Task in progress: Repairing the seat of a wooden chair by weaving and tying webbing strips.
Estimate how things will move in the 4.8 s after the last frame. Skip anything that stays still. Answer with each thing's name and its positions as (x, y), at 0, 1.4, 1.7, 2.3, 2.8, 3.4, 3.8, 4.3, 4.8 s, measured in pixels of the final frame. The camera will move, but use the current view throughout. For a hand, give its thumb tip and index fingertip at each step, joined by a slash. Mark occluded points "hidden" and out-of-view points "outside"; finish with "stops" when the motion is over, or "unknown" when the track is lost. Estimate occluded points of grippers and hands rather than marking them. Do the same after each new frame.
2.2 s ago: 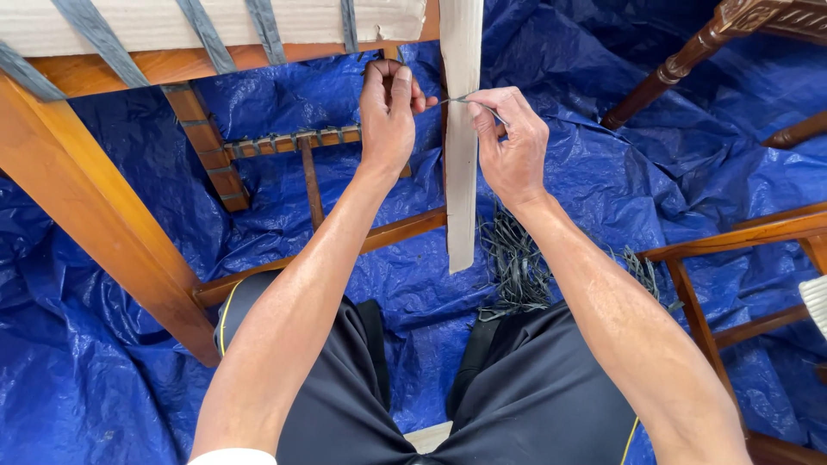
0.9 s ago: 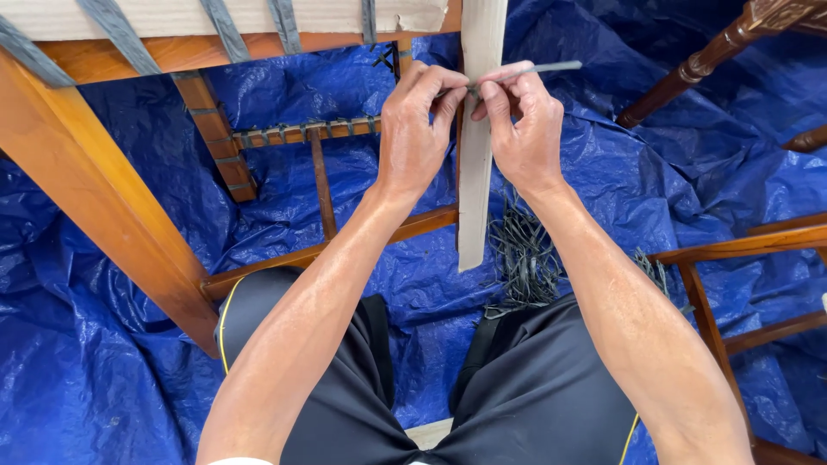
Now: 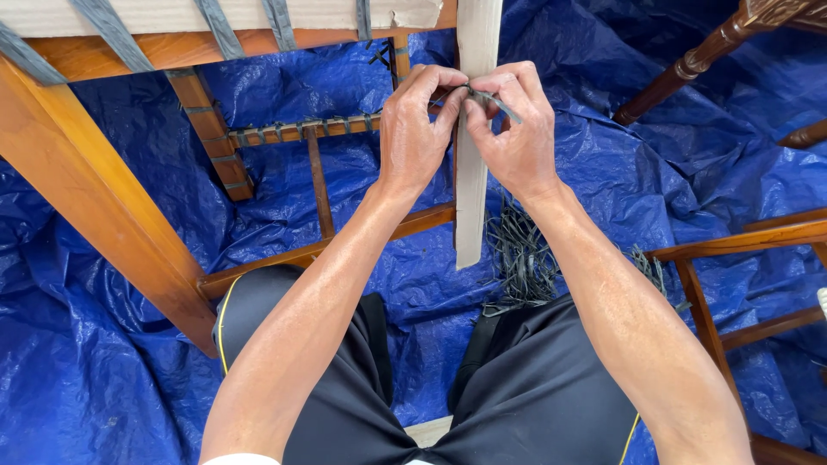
grey plastic tie strip: hidden hidden hidden hidden hidden hidden (520, 258) (584, 212) (527, 154)
left hand: (464, 90)/(460, 81) (471, 110)/(460, 104) (451, 104)/(438, 99) (444, 93)/(438, 88) (445, 95)/(437, 68) (457, 112)/(453, 71) (454, 109)/(450, 74) (437, 124)/(432, 108) (419, 140)/(438, 118)
right hand: (476, 95)/(476, 89) (475, 83)/(483, 92) (509, 66)/(516, 86) (511, 73)/(514, 94) (554, 76)/(550, 91) (521, 253)/(524, 256) (512, 260)/(518, 258) (573, 203)/(557, 198) (531, 154)/(523, 145)

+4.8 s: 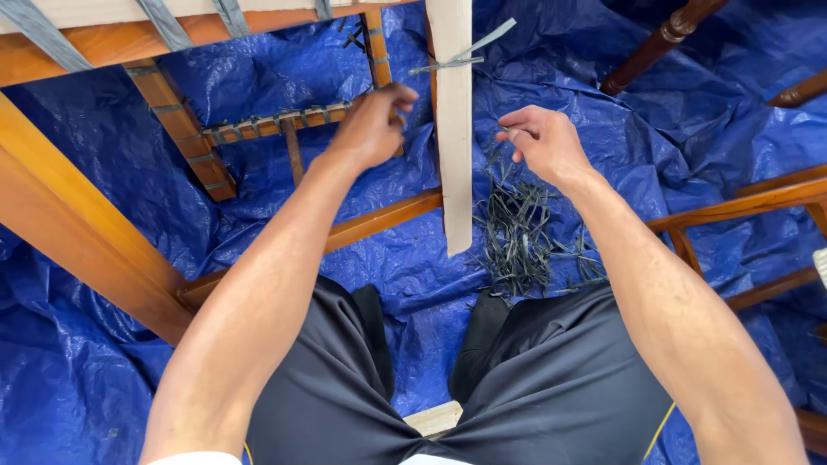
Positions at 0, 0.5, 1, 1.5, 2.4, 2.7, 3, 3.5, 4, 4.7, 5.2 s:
grey plastic tie strip: (507, 132) (469, 112) (469, 110) (450, 106) (438, 121) (429, 132) (428, 133) (433, 120) (444, 111) stops
left hand: (395, 125)/(412, 100) (423, 118)/(423, 121) (389, 111)/(387, 118) (407, 140)/(403, 142) (432, 116)/(423, 123) (407, 121)/(427, 108) (427, 143)/(419, 131) (432, 105)/(440, 130) (353, 79)/(383, 92) (372, 89)/(381, 115) (372, 78)/(374, 103)
right hand: (510, 131)/(502, 123) (450, 105)/(445, 105) (496, 118)/(480, 115) (474, 117)/(468, 115) (435, 133)/(435, 123) (439, 138)/(434, 131) (443, 132)/(431, 123) (437, 138)/(442, 128) (477, 110)/(487, 121) (476, 106)/(483, 132) (496, 93)/(501, 114)

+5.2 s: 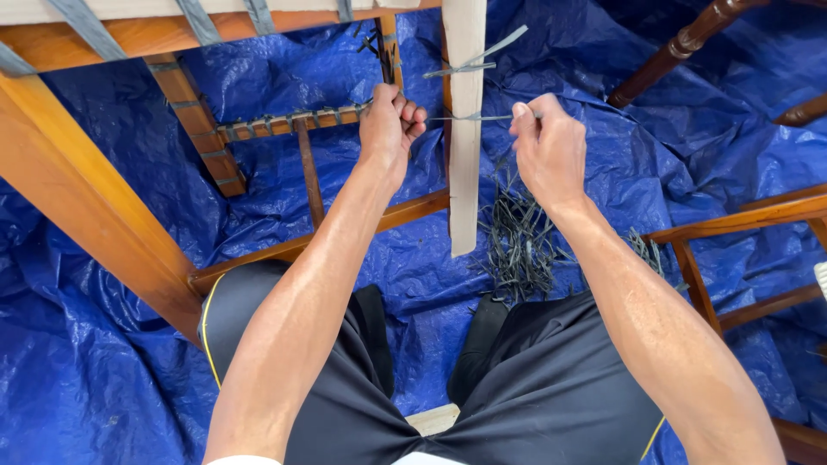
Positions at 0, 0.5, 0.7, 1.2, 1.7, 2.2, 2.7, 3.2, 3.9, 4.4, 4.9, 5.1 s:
grey plastic tie strip: (468, 118) (467, 115) (469, 113) (464, 113) (459, 88) (476, 105) (471, 114) stops
left hand: (392, 82)/(393, 106) (390, 84)/(393, 109) (389, 86)/(393, 111) (391, 90)/(398, 120) (470, 107)/(474, 110) (462, 112)/(464, 91) (462, 121)/(457, 112) (466, 119)/(461, 109) (455, 111)/(450, 101) (463, 121)/(453, 119) stops
right hand: (516, 101)/(520, 121) (471, 134)/(487, 134) (476, 114)/(483, 116) (475, 103)/(467, 111) (461, 119)/(462, 109) (473, 100)/(475, 102) (477, 97)/(482, 98) (475, 96)/(483, 96) (469, 118)/(470, 116) (470, 115)/(465, 120) (466, 105)/(466, 114) (468, 106)/(466, 110)

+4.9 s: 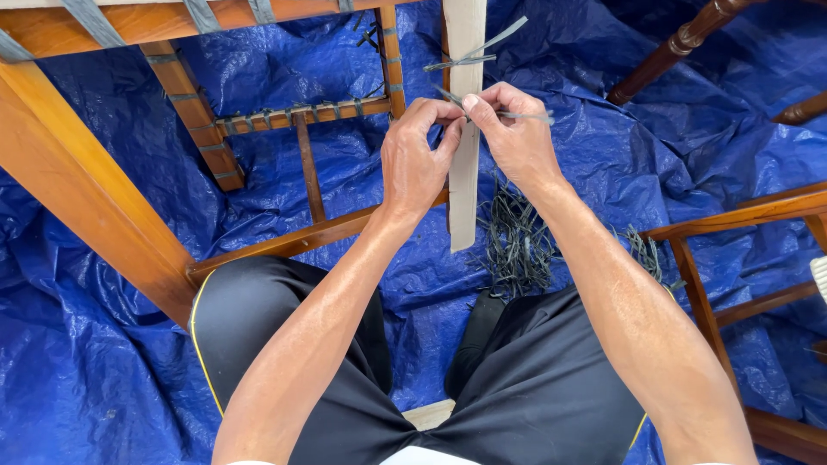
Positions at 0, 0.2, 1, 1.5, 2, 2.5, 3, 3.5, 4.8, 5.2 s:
grey plastic tie strip: hidden hidden hidden hidden hidden (553, 205) (570, 193) (516, 108) (463, 153) (437, 143)
left hand: (461, 121)/(456, 115) (464, 121)/(459, 114) (454, 123)/(450, 117) (431, 118)/(428, 114) (425, 104)/(414, 80) (409, 135)/(402, 117) (408, 127)/(403, 109) (411, 134)/(419, 115) (407, 172)/(404, 172) (433, 203)/(425, 203)
right hand: (468, 102)/(467, 111) (470, 104)/(468, 107) (481, 91)/(480, 103) (516, 75)/(513, 101) (556, 93)/(558, 109) (556, 204)/(552, 204) (575, 185)/(577, 179) (528, 124)/(525, 121) (467, 158)/(471, 155) (449, 160)/(451, 151)

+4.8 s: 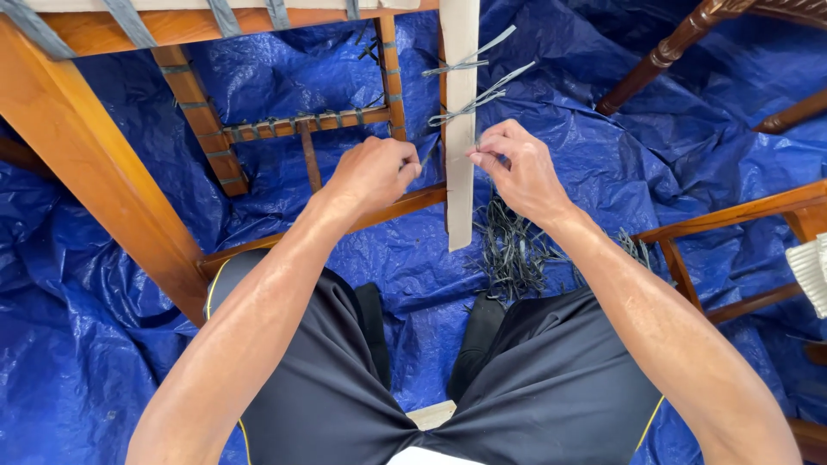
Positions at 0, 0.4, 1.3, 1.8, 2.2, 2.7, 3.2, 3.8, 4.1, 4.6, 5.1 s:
grey plastic tie strip: (470, 150) (446, 141) (457, 150) (443, 160) (450, 154) (458, 151) (449, 158) (444, 156) (456, 157) stops
left hand: (416, 169)/(413, 170) (443, 198)/(435, 199) (438, 155)/(451, 152) (439, 147)/(435, 168) (438, 147)/(440, 168) (414, 140)/(423, 149) (445, 161)/(432, 175) (454, 153)/(438, 140) (450, 164)/(447, 160) (446, 158)/(450, 147) (452, 157)/(448, 149)
right hand: (475, 154)/(479, 152) (457, 157)/(459, 148) (455, 163)/(456, 159) (452, 166)/(454, 161) (462, 161)/(467, 157) (490, 153)/(490, 153) (460, 145)/(468, 146) (457, 149)/(457, 148) (458, 145)/(462, 147) (455, 155)/(462, 156) (462, 154)/(465, 147)

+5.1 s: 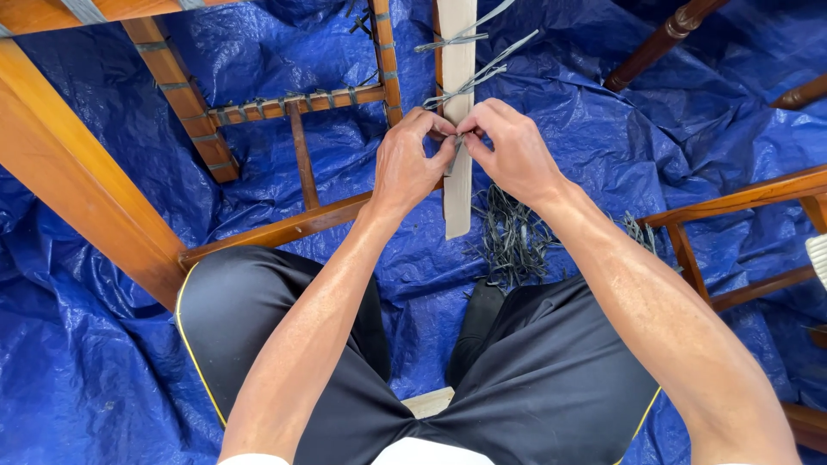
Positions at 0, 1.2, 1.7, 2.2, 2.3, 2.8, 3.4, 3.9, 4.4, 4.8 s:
grey plastic tie strip: hidden hidden hidden (554, 202) (558, 197) (604, 173) (482, 143) (437, 155) (482, 194) (468, 196)
left hand: (452, 139)/(448, 130) (444, 135)/(441, 126) (430, 171)/(434, 140) (430, 123)/(434, 109) (422, 120)/(424, 106) (394, 121)/(392, 111) (432, 136)/(445, 107) (418, 157)/(428, 159) (413, 160)/(416, 167) (408, 199)/(408, 201)
right hand: (463, 136)/(466, 128) (485, 143)/(490, 132) (567, 156)/(572, 158) (559, 206)/(555, 208) (561, 201)/(560, 202) (620, 169)/(615, 160) (493, 136)/(477, 132) (486, 153)/(482, 150) (502, 197)/(481, 191) (483, 195)/(468, 186)

